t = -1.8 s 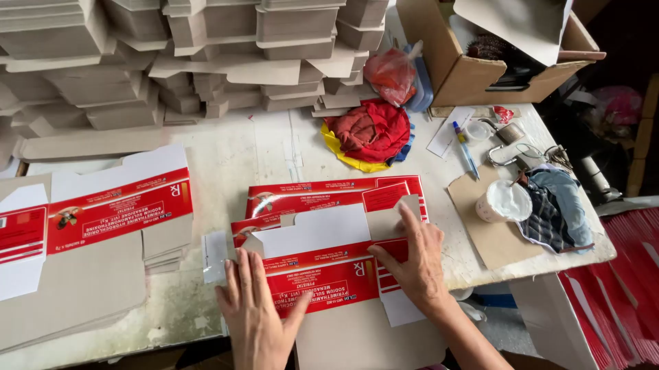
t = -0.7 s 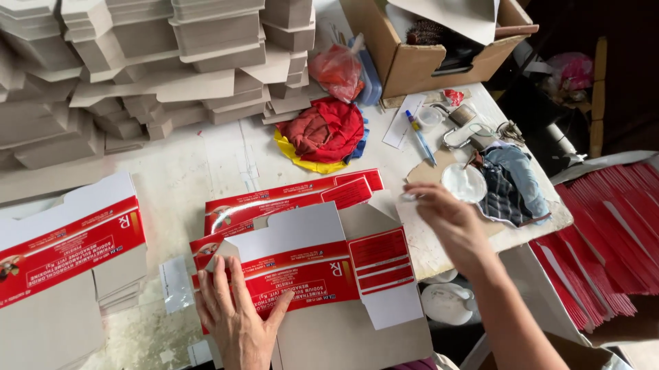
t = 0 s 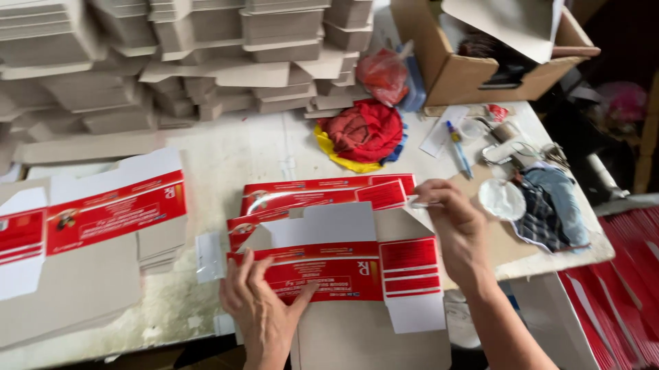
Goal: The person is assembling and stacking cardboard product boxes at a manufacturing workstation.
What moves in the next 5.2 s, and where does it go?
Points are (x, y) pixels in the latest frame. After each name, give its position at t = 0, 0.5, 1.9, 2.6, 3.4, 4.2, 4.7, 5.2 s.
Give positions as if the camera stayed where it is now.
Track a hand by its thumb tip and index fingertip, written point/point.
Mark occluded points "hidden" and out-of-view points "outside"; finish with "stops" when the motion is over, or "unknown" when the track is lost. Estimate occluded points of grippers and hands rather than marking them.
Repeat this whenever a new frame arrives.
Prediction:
red and white printed carton: (324, 277) (327, 278) (362, 322) (339, 305) (314, 282) (306, 271) stops
red and white printed carton: (105, 216) (105, 216) (105, 216) (105, 216) (105, 216) (117, 223) (116, 218) (397, 217)
left hand: (314, 288)/(263, 259) (320, 286)/(270, 275) (367, 311)/(351, 317) (314, 270)/(306, 293) (322, 246)/(296, 209) (315, 249)/(291, 212) (318, 251)/(300, 211) (245, 239)/(243, 216)
right hand: (434, 210)/(424, 205) (317, 263)/(280, 256) (340, 268)/(303, 197) (407, 224)/(395, 175) (308, 213)/(300, 155) (186, 201)/(188, 144) (181, 187)/(211, 140) (430, 124)/(425, 70)

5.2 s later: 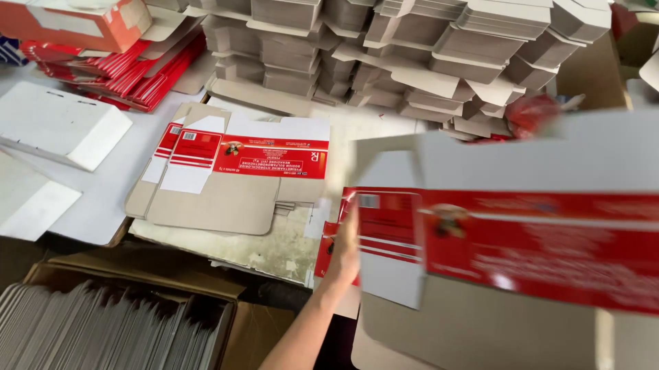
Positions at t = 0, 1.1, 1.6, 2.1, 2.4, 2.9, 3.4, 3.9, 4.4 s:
red and white printed carton: (515, 252) (422, 297) (406, 278) (418, 277) (427, 275) (412, 275) (410, 279) (421, 277) (418, 277)
left hand: (354, 214)/(355, 195) (324, 231)/(344, 242) (360, 243)/(329, 194) (394, 288)/(350, 226) (396, 288)/(362, 224) (396, 287)/(365, 224) (398, 289)/(366, 225) (406, 284)/(371, 230) (407, 286)/(365, 243)
right hand: (587, 174)/(601, 119) (525, 282)/(585, 235) (466, 281)/(535, 242) (474, 277)/(546, 235) (512, 275)/(563, 238) outside (583, 273)/(562, 260) (477, 247)/(474, 219) (444, 249)/(427, 227)

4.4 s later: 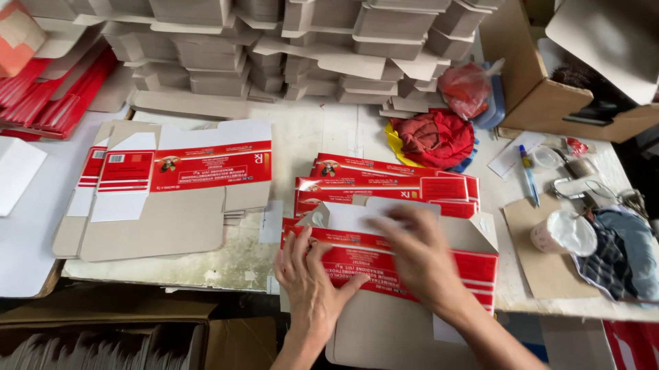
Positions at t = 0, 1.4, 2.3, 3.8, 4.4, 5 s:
red and white printed carton: (376, 269) (503, 329) (446, 257) (324, 273) (275, 259) (275, 259)
red and white printed carton: (201, 170) (201, 170) (201, 170) (201, 170) (247, 158) (466, 272)
left hand: (368, 278)/(321, 243) (452, 317)/(434, 310) (360, 247)/(353, 250) (377, 244)/(363, 211) (379, 243)/(367, 215) (363, 231)/(338, 187)
right hand: (395, 240)/(375, 220) (409, 257)/(393, 188) (441, 232)/(471, 192) (294, 170)/(306, 110) (316, 143)/(353, 92) (571, 286)/(620, 210)

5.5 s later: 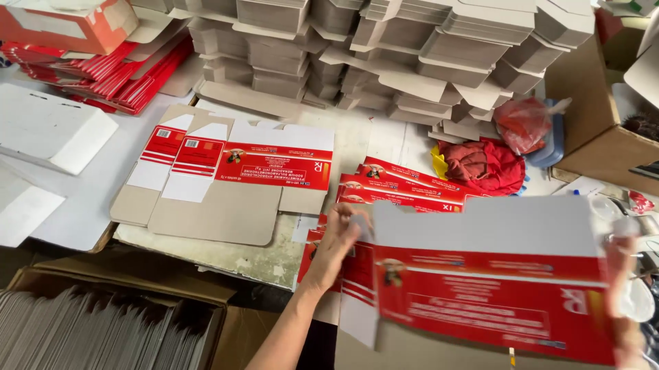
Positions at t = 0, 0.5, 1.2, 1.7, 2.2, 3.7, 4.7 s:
red and white printed carton: (474, 298) (385, 291) (389, 289) (408, 284) (399, 280) (393, 281) (436, 323)
left hand: (361, 230)/(361, 216) (308, 234)/(333, 240) (343, 246)/(317, 194) (390, 296)/(349, 235) (379, 288)/(346, 228) (383, 288)/(350, 241) (415, 245)/(460, 208)
right hand: (554, 368)/(612, 274) (477, 288)/(548, 246) (456, 291)/(516, 259) (480, 287)/(569, 252) (501, 284)/(557, 238) (501, 268)/(495, 251) (512, 305)/(596, 287)

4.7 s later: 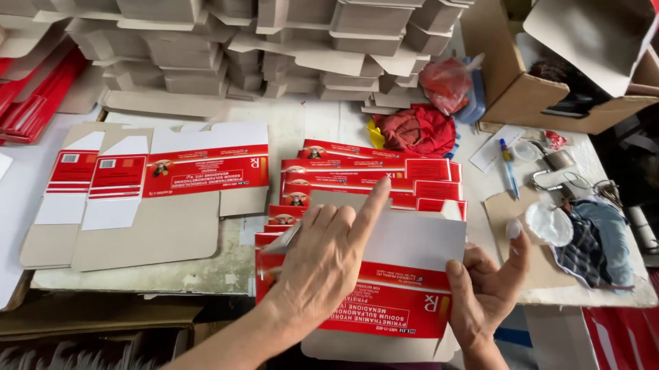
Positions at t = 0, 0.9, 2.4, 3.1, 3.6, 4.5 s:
red and white printed carton: (381, 298) (394, 308) hidden hidden hidden hidden
bundle of folded red cartons: (371, 183) (371, 183) (370, 266) (377, 271) (388, 187) (374, 215)
left hand: (347, 229)/(376, 183) (400, 297)/(390, 291) (341, 290)/(332, 204) (338, 306)/(327, 251) (363, 227)/(338, 178) (329, 258)/(319, 176)
right hand: (448, 262)/(513, 227) (387, 236)/(348, 182) (375, 264)/(362, 192) (409, 305)/(387, 206) (400, 242)/(415, 129) (441, 256)/(463, 140)

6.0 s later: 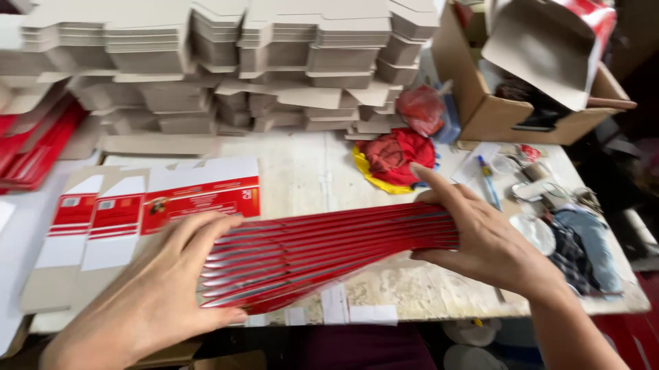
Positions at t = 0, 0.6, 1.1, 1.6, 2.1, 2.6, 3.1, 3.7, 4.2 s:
bundle of folded red cartons: (329, 249) (353, 240) (407, 272) (458, 302) (395, 241) (398, 242) (385, 236) (391, 243) (396, 249)
red, yellow and blue cloth pad: (395, 160) (395, 160) (395, 160) (365, 179) (194, 250) (241, 239) (263, 214) (264, 214) (221, 239)
left hand: (248, 315)/(248, 224) (120, 310)/(147, 203) (276, 202)/(285, 194) (377, 196)/(373, 194) (210, 218)/(210, 211) (273, 247)/(274, 234) (263, 259)/(279, 245) (256, 263)/(277, 247) (203, 184)/(198, 178)

